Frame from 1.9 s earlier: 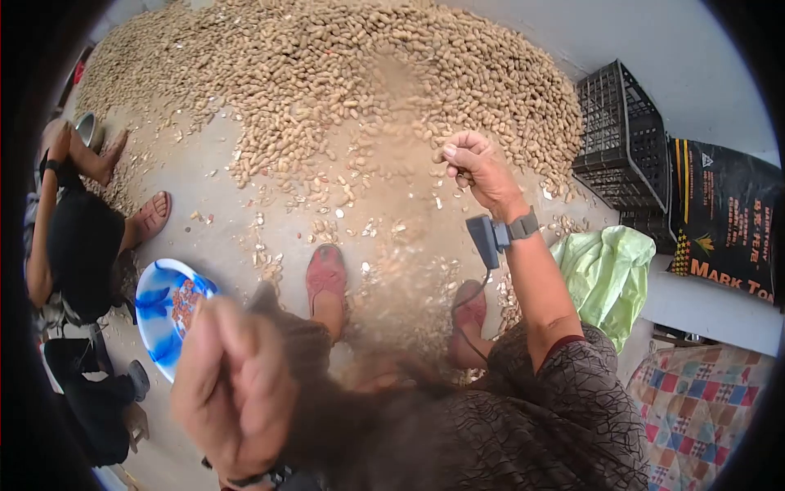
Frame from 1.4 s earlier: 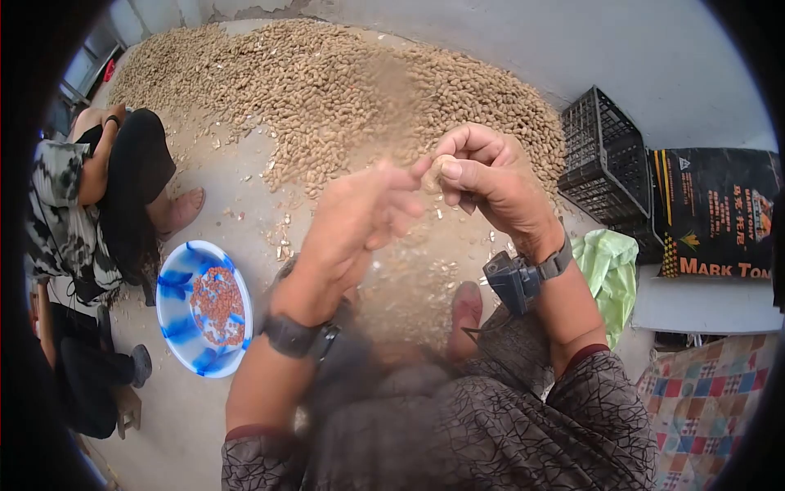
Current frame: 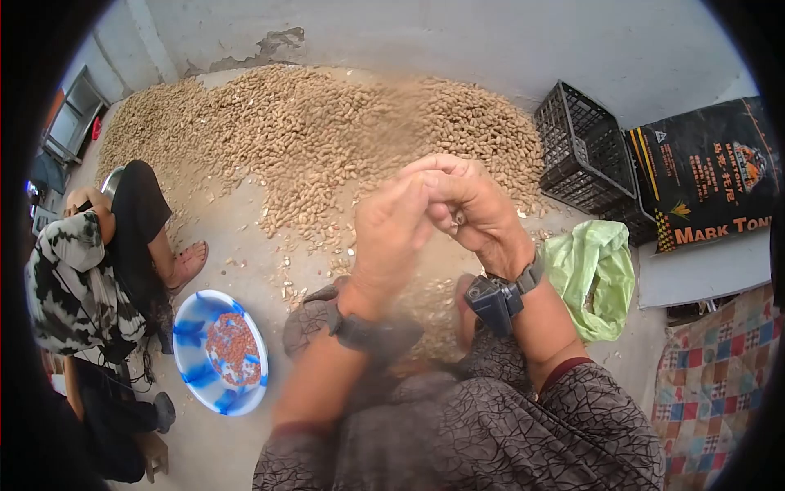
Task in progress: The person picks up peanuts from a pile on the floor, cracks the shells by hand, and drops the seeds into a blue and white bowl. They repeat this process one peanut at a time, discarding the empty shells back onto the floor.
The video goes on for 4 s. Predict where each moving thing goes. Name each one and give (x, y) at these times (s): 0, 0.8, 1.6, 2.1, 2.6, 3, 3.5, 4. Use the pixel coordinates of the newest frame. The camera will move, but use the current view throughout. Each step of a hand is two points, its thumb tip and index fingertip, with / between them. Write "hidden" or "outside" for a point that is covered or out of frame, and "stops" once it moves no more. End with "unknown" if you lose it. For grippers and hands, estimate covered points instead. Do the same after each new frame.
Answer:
tan peanut pod: hidden (469, 171) (442, 172) (427, 173) (433, 179) (435, 176) (440, 183) (440, 187)
left hand: (420, 185)/(446, 181) (453, 184)/(474, 164) (445, 171)/(458, 161) (415, 170)/(435, 163) (413, 172)/(425, 186) (412, 164)/(432, 181) (428, 183)/(441, 182) (438, 198)/(448, 201)
right hand: (423, 178)/(407, 176) (459, 176)/(443, 183) (452, 166)/(452, 182) (434, 174)/(429, 183) (434, 187)/(428, 185) (432, 191)/(431, 182) (448, 177)/(439, 170) (450, 185)/(438, 181)

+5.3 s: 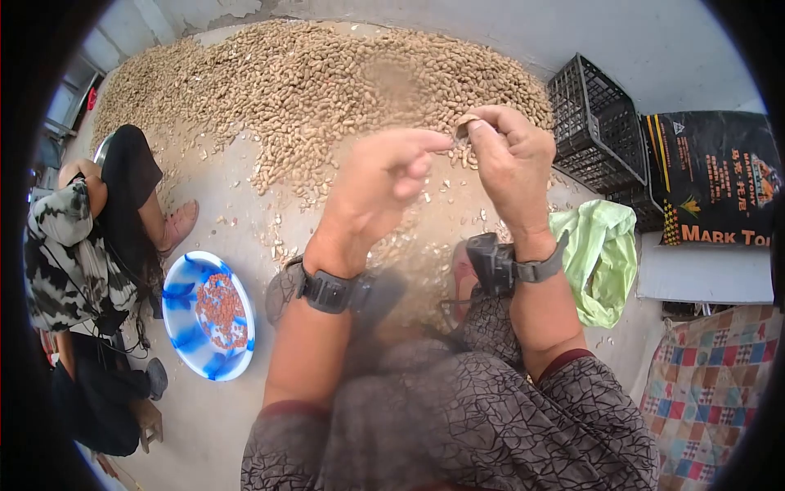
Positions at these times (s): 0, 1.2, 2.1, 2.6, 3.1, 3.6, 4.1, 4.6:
tan peanut pod: hidden (477, 170) (438, 138) (446, 141) (450, 146) (450, 141) (444, 146) (438, 151)
left hand: (416, 144)/(437, 148) (400, 127)/(417, 134) (426, 134)/(442, 133) (438, 139)/(461, 127) (441, 144)/(467, 137) (444, 131)/(475, 157) (425, 128)/(459, 164) (423, 135)/(461, 149)
right hand: (473, 125)/(465, 123) (477, 115)/(437, 136) (453, 132)/(440, 137) (441, 151)/(428, 134) (444, 150)/(429, 142) (441, 148)/(428, 154) (436, 144)/(425, 160) (429, 159)/(421, 147)

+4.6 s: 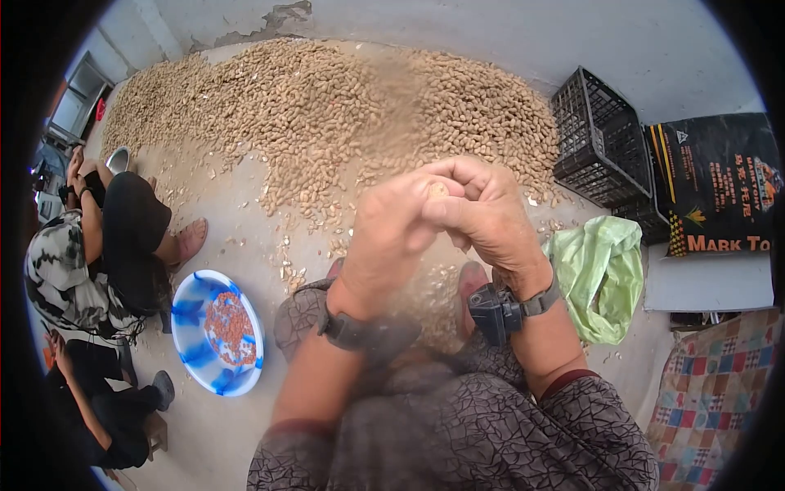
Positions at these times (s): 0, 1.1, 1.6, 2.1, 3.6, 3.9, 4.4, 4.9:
left hand: (421, 177)/(459, 188) (436, 198)/(442, 193) (422, 168)/(451, 187) (439, 175)/(454, 205) (418, 176)/(425, 155) (431, 171)/(445, 162) (429, 180)/(436, 208) (428, 188)/(435, 221)
right hand: (427, 199)/(420, 185) (427, 193)/(427, 185) (431, 194)/(433, 183) (426, 194)/(422, 183) (436, 196)/(432, 177) (446, 198)/(446, 194) (434, 207)/(443, 203) (439, 215)/(445, 213)

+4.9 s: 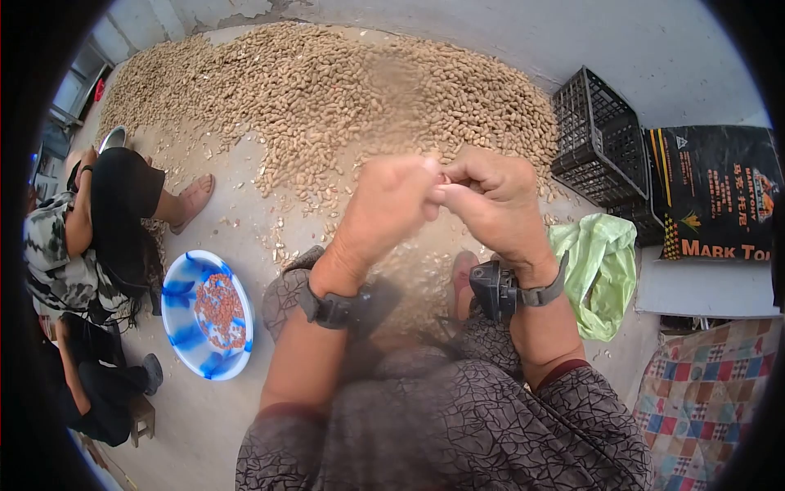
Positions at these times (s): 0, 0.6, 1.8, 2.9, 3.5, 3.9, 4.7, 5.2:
tan peanut pod: (442, 179) (460, 177) hidden hidden hidden hidden hidden hidden
tan peanut pod: hidden hidden (468, 211) (436, 164) (446, 166) (441, 161) (431, 152) (429, 152)
left hand: (434, 163)/(438, 198) (449, 196)/(444, 224) (459, 197)/(461, 197) (427, 162)/(444, 169) (430, 172)/(457, 164) (461, 179)/(468, 198) (421, 151)/(446, 140) (429, 154)/(452, 142)
right hand: (444, 191)/(450, 189) (458, 185)/(454, 183) (462, 133)/(435, 173) (454, 155)/(446, 154) (443, 172)/(429, 179) (446, 164)/(441, 179) (445, 146)/(433, 159) (445, 142)/(437, 163)

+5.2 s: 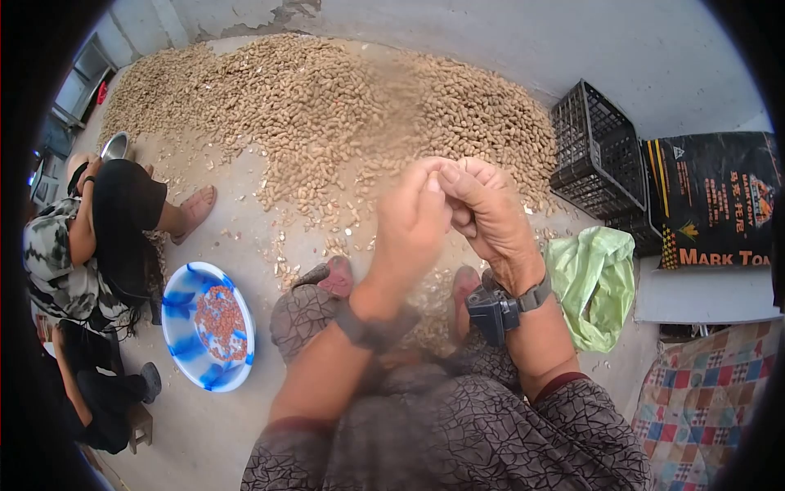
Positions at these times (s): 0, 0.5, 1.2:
left hand: (435, 178)/(458, 167) (413, 175)/(434, 169) (417, 165)/(435, 188)
right hand: (452, 167)/(443, 187) (437, 177)/(430, 192) (432, 199)/(440, 203)

